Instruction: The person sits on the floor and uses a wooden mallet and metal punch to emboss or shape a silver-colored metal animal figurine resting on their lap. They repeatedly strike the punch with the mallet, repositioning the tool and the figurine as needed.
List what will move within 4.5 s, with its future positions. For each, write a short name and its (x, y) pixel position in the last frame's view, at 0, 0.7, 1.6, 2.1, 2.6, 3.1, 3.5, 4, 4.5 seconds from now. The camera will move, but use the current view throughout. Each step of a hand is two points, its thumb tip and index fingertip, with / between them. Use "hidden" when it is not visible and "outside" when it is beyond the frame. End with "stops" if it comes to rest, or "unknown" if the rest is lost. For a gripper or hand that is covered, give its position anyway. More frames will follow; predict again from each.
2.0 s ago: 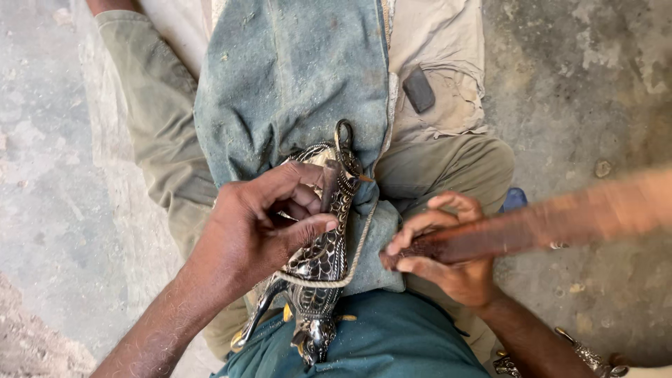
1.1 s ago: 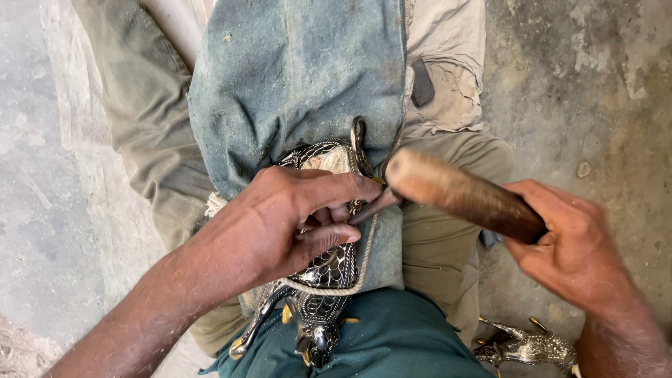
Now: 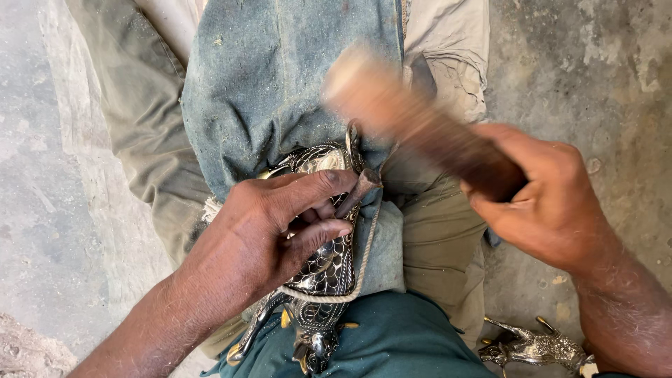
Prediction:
wooden mallet: (425, 128) (525, 109) (486, 135) (466, 169) (516, 116) (460, 168) (458, 169) (484, 132) (541, 94)
metal punch: (356, 194) (356, 190) (357, 190) (357, 193) (356, 192) (355, 191) (354, 192) (351, 184) (345, 183)
left hand: (350, 233)/(367, 181) (348, 225)/(368, 174) (348, 223)/(363, 181) (346, 224)/(365, 180) (348, 227)/(365, 181) (348, 223)/(365, 177) (349, 222)/(370, 173) (344, 217)/(358, 182) (339, 220)/(355, 175)
right hand: (475, 187)/(464, 141) (492, 201)/(489, 162) (498, 203)/(488, 162) (505, 200)/(502, 158) (496, 197)/(495, 161) (498, 203)/(500, 167) (501, 200)/(500, 165) (498, 196)/(487, 161) (507, 189)/(502, 151)

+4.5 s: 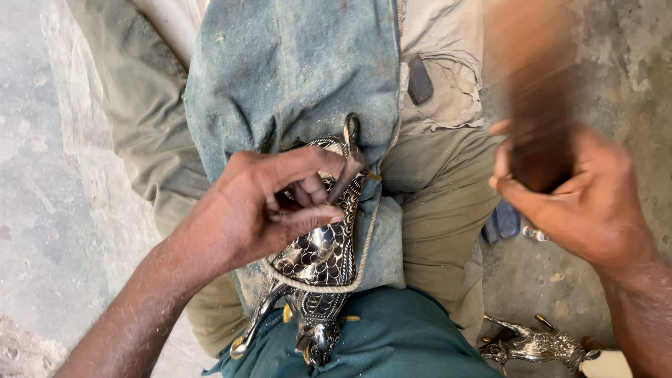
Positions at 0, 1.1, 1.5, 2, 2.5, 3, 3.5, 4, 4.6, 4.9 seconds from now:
wooden mallet: (536, 92) (480, 112) (450, 122) (471, 124) (471, 109) (495, 113) (523, 235) (494, 155) (428, 190) (447, 142)
metal punch: (344, 180) (342, 177) (345, 177) (362, 178) (356, 181) (315, 192) (283, 181) (331, 180) (346, 194) (347, 192)
engraved metal animal figurine: (319, 249) (319, 249) (319, 249) (319, 249) (319, 249) (322, 245) (300, 238) (294, 246) (308, 247) (308, 247)
left hand: (339, 217)/(354, 172) (340, 216)/(353, 168) (342, 213)/(356, 168) (354, 214)/(370, 164) (354, 216)/(369, 168) (324, 221)/(330, 183) (299, 222)/(287, 182) (326, 223)/(331, 175) (341, 234)/(352, 181) (345, 232)/(354, 176)
right hand: (504, 186)/(498, 148) (505, 184)/(495, 148) (503, 184)/(489, 156) (503, 174)/(497, 141) (489, 174)/(484, 136) (483, 199)/(489, 167) (382, 238)/(411, 220) (432, 235)/(444, 197) (456, 227)/(454, 161) (447, 229)/(449, 157)

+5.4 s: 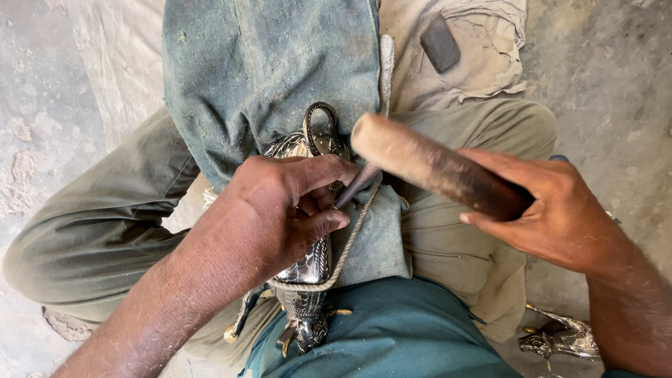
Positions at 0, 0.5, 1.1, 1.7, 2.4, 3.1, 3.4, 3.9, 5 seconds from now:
wooden mallet: (441, 168) (472, 117) (464, 125) (459, 169) (464, 161) (578, 106) (513, 140) (484, 169) (492, 168)
metal punch: (356, 185) (362, 183) (362, 183) (360, 187) (362, 180) (366, 180) stops
left hand: (347, 225)/(364, 169) (345, 228)/(363, 177) (345, 224)/(362, 176) (344, 229)/(357, 186) (348, 221)/(363, 176) (347, 222)/(366, 172) (353, 220)/(369, 170) (356, 220)/(376, 172) (354, 219)/(374, 173)
right hand: (468, 215)/(469, 146) (465, 206)/(477, 135) (468, 202)/(476, 135) (480, 215)/(489, 156) (485, 215)/(487, 163) (502, 199)/(515, 129) (505, 208)/(518, 141) (508, 216)/(514, 171) (513, 217)/(522, 169)

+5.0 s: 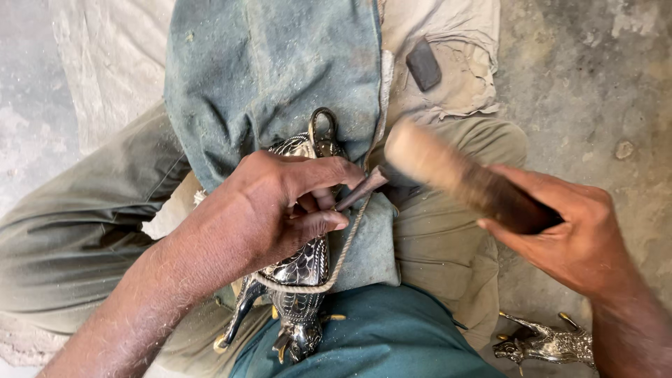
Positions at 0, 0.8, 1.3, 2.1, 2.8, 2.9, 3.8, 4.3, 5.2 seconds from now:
wooden mallet: (470, 180) (588, 142) (423, 112) (396, 130) (388, 79) (454, 75) (511, 93) (586, 119) (483, 161)
metal punch: (360, 190) (327, 163) (325, 165) (324, 168) (329, 171) (330, 167) (336, 170) (319, 158) (355, 180)
left hand: (344, 225)/(365, 180) (329, 209)/(320, 169) (328, 210)/(327, 155) (326, 215)/(324, 163) (330, 217)/(328, 162) (328, 216)/(325, 166) (332, 213)/(332, 159) (321, 204)/(316, 154) (336, 217)/(362, 166)
right hand: (490, 226)/(498, 181) (500, 212)/(528, 125) (491, 178)/(473, 112) (456, 177)/(438, 101) (445, 167)/(434, 103) (447, 161)/(440, 94) (476, 178)/(483, 128) (538, 169)/(554, 101) (459, 259)/(468, 220)

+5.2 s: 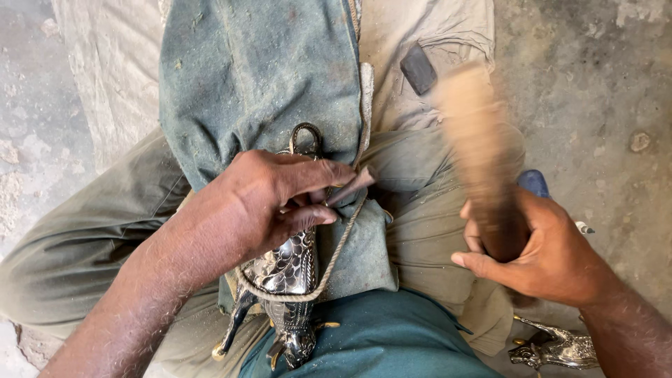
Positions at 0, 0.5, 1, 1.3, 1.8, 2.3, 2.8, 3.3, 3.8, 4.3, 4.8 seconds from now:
wooden mallet: (483, 163) (561, 173) (494, 199) (560, 190) (491, 199) (456, 214) (532, 195) (597, 215) (498, 181) (478, 167) (441, 174)
metal punch: (350, 188) (358, 193) (358, 191) (357, 194) (360, 193) (359, 193) (363, 193) (364, 194) (335, 173) (365, 181) (361, 178)
left hand: (333, 225)/(356, 174) (335, 227)/(353, 181) (342, 221)/(361, 178) (339, 226)/(358, 185) (339, 223)/(360, 182) (343, 224)/(367, 181) (347, 222)/(375, 180) (343, 222)/(372, 184) (335, 207)/(338, 162) (343, 203)/(372, 164) (338, 206)/(365, 165)
right hand: (463, 262)/(470, 223) (472, 258)/(487, 236) (477, 271)/(494, 240) (473, 268)/(488, 244) (463, 266)/(480, 242) (463, 271)/(472, 237) (469, 266)/(481, 237) (486, 255)/(504, 234) (481, 234)/(484, 197) (481, 218)/(489, 188) (472, 226)/(471, 194)

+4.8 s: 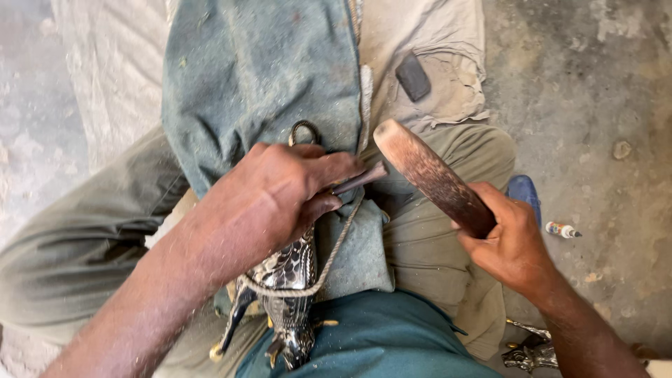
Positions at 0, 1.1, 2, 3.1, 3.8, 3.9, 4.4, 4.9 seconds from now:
wooden mallet: (435, 178) (535, 151) (586, 115) (505, 130) (592, 87) (485, 93) (491, 55) (480, 70)
metal punch: (359, 180) (361, 181) (323, 162) (319, 147) (317, 157) (312, 159) (320, 162) (322, 162)
left hand: (336, 207)/(362, 166) (334, 203)/(363, 169) (328, 196)/(321, 153) (328, 189)/(326, 134) (321, 203)/(314, 150) (319, 202)/(310, 149) (322, 206)/(316, 150) (323, 204)/(320, 150)
right hand: (466, 230)/(464, 197) (472, 224)/(481, 205) (496, 213)/(513, 176) (512, 198)/(521, 158) (512, 184)/(523, 143) (506, 174)/(505, 135) (487, 145)/(482, 113) (499, 156)/(494, 123)

